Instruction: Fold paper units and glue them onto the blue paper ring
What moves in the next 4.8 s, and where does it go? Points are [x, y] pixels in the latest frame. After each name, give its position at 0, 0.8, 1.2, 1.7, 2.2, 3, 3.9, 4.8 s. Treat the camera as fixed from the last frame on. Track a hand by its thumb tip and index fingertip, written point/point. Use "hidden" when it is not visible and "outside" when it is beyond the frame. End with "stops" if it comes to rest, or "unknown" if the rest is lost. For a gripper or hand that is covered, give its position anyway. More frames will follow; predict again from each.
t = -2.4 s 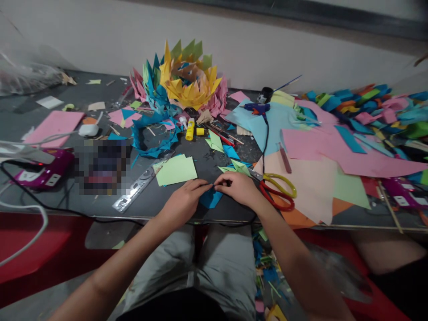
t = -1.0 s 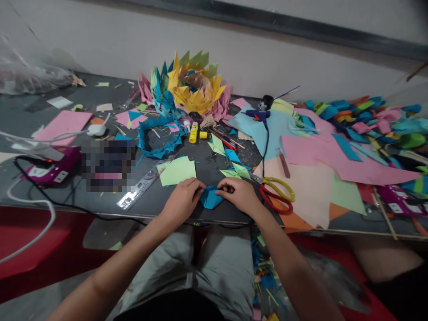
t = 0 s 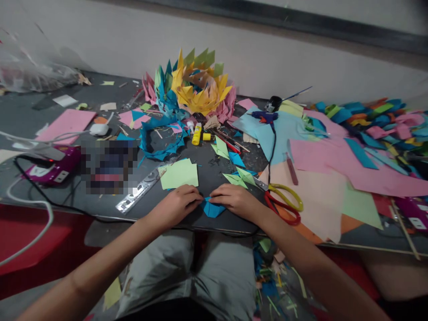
blue origami paper unit: [213, 208] [214, 205] [215, 205] [214, 204] [217, 197] [215, 198] [218, 199] [220, 195]
left hand: [200, 202]/[203, 202] [197, 204]/[203, 202] [198, 209]/[201, 203] [202, 210]/[198, 204] [210, 207]/[208, 205] [202, 202]/[207, 205] [210, 228]/[213, 203] [211, 230]/[215, 202]
right hand: [218, 199]/[208, 203] [225, 198]/[214, 199] [227, 196]/[220, 193] [235, 197]/[226, 191] [218, 211]/[216, 206] [217, 198]/[220, 202] [216, 198]/[219, 202] [225, 196]/[232, 199]

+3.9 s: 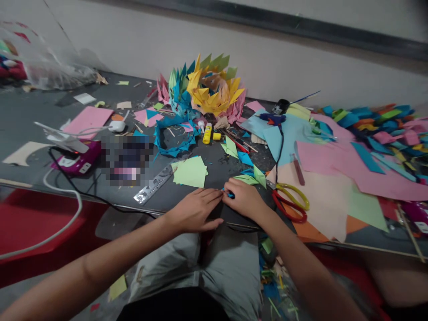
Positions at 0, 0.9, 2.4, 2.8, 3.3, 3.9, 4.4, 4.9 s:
blue origami paper unit: [228, 193] [230, 190] [227, 196] [227, 195] [234, 202] [222, 197] stops
left hand: [221, 220]/[222, 197] [221, 222]/[224, 197] [221, 190]/[220, 193] [226, 186]/[227, 184] [235, 190]/[237, 187] [212, 192]/[217, 195] [209, 195]/[212, 196] [204, 200]/[212, 195]
right hand: [226, 193]/[229, 197] [234, 191]/[241, 194] [228, 191]/[225, 186] [230, 191]/[229, 182] [237, 193]/[236, 186] [223, 191]/[218, 193] [227, 196]/[217, 196] [227, 194]/[215, 194]

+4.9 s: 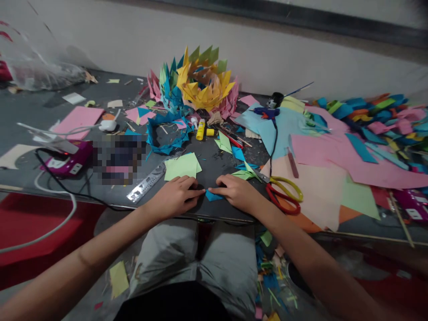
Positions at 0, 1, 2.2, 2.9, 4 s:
blue origami paper unit: [213, 194] [217, 190] stops
left hand: [197, 197]/[205, 192] [214, 200]/[212, 195] [214, 200]/[218, 195] [214, 196]/[219, 194] [209, 195]/[213, 197]
right hand: [220, 190]/[209, 190] [218, 203]/[217, 198] [218, 192]/[221, 195] [219, 191]/[221, 194] [217, 190]/[221, 191]

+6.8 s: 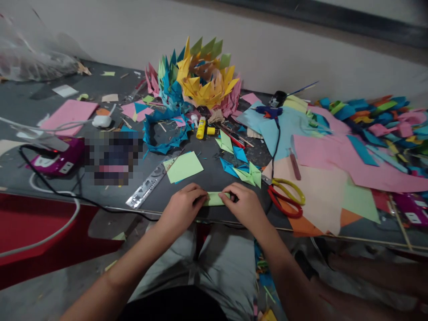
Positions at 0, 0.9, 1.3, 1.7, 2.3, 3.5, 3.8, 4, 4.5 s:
light green paper square: [213, 199] [214, 199] [216, 198] [214, 200] [213, 197] [216, 204] [217, 206] stops
left hand: [204, 197]/[208, 199] [204, 200]/[205, 197] [200, 203]/[205, 196] [200, 205]/[204, 196] [198, 201]/[206, 195] [210, 189]/[206, 189] [210, 193]/[211, 193] [212, 200]/[214, 195] [213, 201]/[214, 198]
right hand: [221, 194]/[222, 198] [223, 191]/[234, 200] [204, 210]/[201, 206] [231, 211]/[226, 204] [227, 190]/[222, 188] [223, 192]/[220, 192] [222, 198]/[217, 193] [222, 198]/[215, 195] [221, 199]/[216, 198]

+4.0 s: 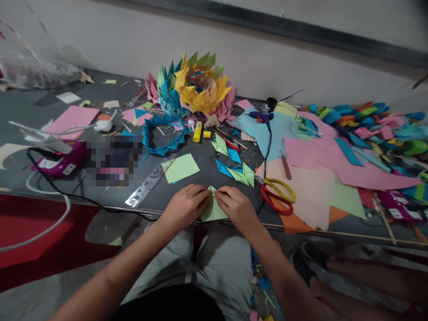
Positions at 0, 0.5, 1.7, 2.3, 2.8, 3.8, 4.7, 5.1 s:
light green paper square: [213, 204] [213, 205] [214, 206] [215, 207] [215, 207] [216, 194] stops
left hand: [208, 199]/[210, 195] [209, 200]/[211, 197] [209, 203]/[209, 201] [214, 221]/[215, 196] [214, 235]/[212, 200] [215, 183]/[211, 186] [214, 190]/[215, 189] [215, 193]/[216, 192]
right hand: [218, 197]/[211, 194] [217, 198]/[212, 197] [219, 201]/[211, 199] [225, 206]/[220, 205] [212, 227]/[215, 202] [225, 192]/[227, 187] [223, 189]/[217, 187] [223, 190]/[217, 188]

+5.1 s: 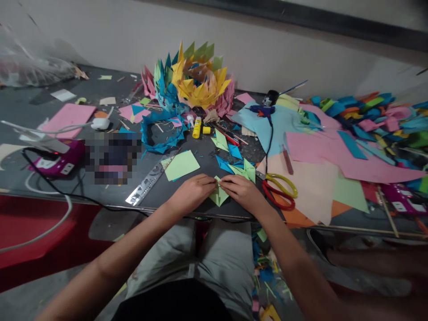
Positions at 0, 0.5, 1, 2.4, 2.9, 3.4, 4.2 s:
left hand: [215, 190]/[217, 189] [215, 189]/[217, 189] [216, 188]/[217, 184] [215, 183]/[216, 183] [214, 187]/[213, 180] [209, 185]/[210, 183] [204, 187]/[205, 189]

